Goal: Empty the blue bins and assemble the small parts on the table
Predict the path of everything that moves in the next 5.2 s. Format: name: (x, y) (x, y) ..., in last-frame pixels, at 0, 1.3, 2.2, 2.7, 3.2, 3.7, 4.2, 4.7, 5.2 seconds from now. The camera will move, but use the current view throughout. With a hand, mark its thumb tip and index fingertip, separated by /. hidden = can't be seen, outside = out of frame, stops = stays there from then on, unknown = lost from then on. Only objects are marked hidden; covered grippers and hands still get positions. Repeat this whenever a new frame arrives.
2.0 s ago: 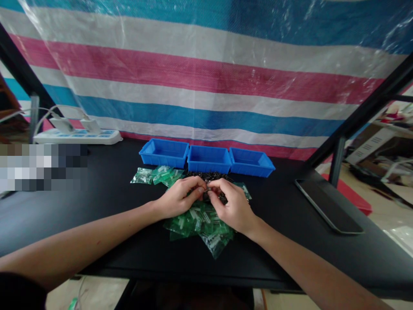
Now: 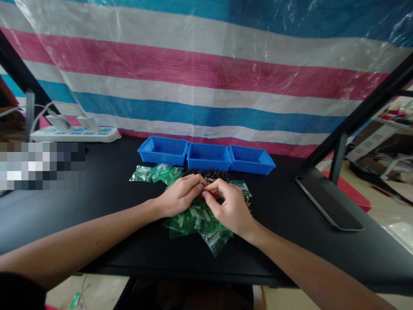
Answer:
left hand: (203, 184)/(207, 191) (201, 190)/(204, 191) (200, 188)/(199, 193) (200, 188)/(200, 194) (202, 187)/(201, 193) (200, 190)/(202, 192) (203, 187)/(202, 191) (199, 186)/(200, 193) (195, 191)/(200, 194)
right hand: (206, 193)/(205, 194) (206, 193)/(206, 193) (202, 195)/(203, 199) (202, 196)/(205, 198) (204, 191)/(207, 193) (206, 190)/(209, 193) (210, 190)/(206, 196) (204, 195)/(201, 201) (205, 195)/(204, 202)

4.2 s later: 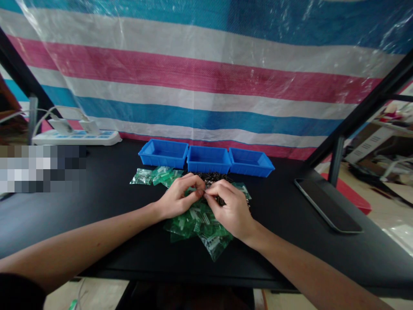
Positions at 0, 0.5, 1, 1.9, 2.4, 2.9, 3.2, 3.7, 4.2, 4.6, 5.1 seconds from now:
small metal fastener: (204, 193) (200, 195) (199, 197) (205, 190) (205, 191) (208, 191) (208, 194) (209, 204) stops
left hand: (203, 189)/(202, 194) (199, 189)/(200, 196) (195, 194)/(200, 196) (204, 184)/(205, 186) (208, 196)/(213, 183) (209, 191)/(209, 183) (210, 197)/(207, 191) (210, 204)/(207, 203) (206, 205)/(207, 207) (207, 204)/(209, 205) (207, 203)/(209, 203)
right hand: (209, 193)/(205, 199) (204, 198)/(201, 203) (205, 198)/(204, 205) (211, 191)/(206, 191) (207, 200)/(205, 196) (213, 192)/(208, 191) (206, 199)/(213, 200) (204, 209)/(218, 217) stops

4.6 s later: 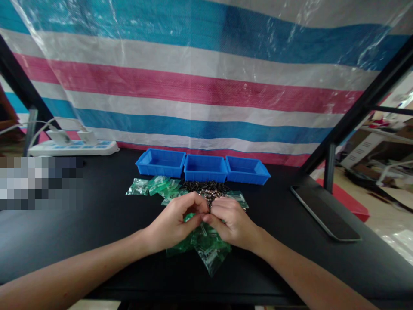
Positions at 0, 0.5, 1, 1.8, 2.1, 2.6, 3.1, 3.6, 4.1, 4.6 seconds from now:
left hand: (204, 215)/(205, 216) (203, 214)/(205, 214) (199, 217)/(205, 216) (198, 220)/(206, 216) (197, 215)/(206, 213) (199, 218)/(206, 217) (199, 215)/(204, 219) (196, 209)/(203, 208) (196, 214)/(204, 212) (197, 211)/(204, 206)
right hand: (202, 217)/(216, 227) (201, 219)/(215, 226) (206, 218)/(215, 227) (203, 219)/(214, 229) (202, 219)/(211, 224) (198, 222)/(214, 225) (201, 218)/(211, 224) (201, 214)/(210, 215) (201, 216)/(210, 219) (206, 206)/(209, 212)

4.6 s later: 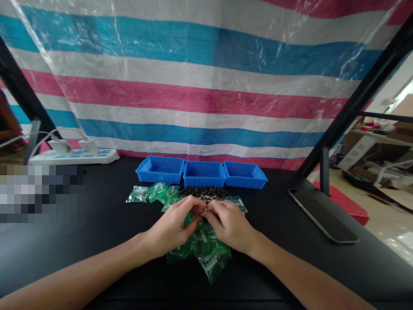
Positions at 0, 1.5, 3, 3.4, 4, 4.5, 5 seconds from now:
left hand: (196, 217)/(204, 211) (197, 221)/(207, 214) (197, 223)/(211, 218) (198, 223)/(209, 224) (196, 223)/(203, 229) (200, 224)/(202, 233) (201, 226)/(200, 240)

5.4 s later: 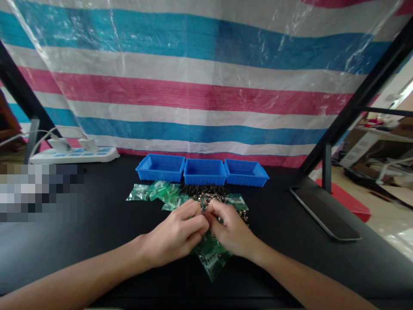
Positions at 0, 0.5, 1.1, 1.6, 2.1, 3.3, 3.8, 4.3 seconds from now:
left hand: (202, 224)/(200, 237) (202, 215)/(205, 212) (201, 221)/(205, 222) (201, 221)/(205, 222) (198, 219)/(205, 218) (201, 213)/(203, 212) stops
right hand: (204, 213)/(209, 223) (208, 205)/(212, 216) (204, 210)/(215, 223) (205, 213)/(218, 222) (204, 215)/(212, 223) (207, 210)/(206, 213) (210, 213)/(210, 217) (210, 212)/(210, 218)

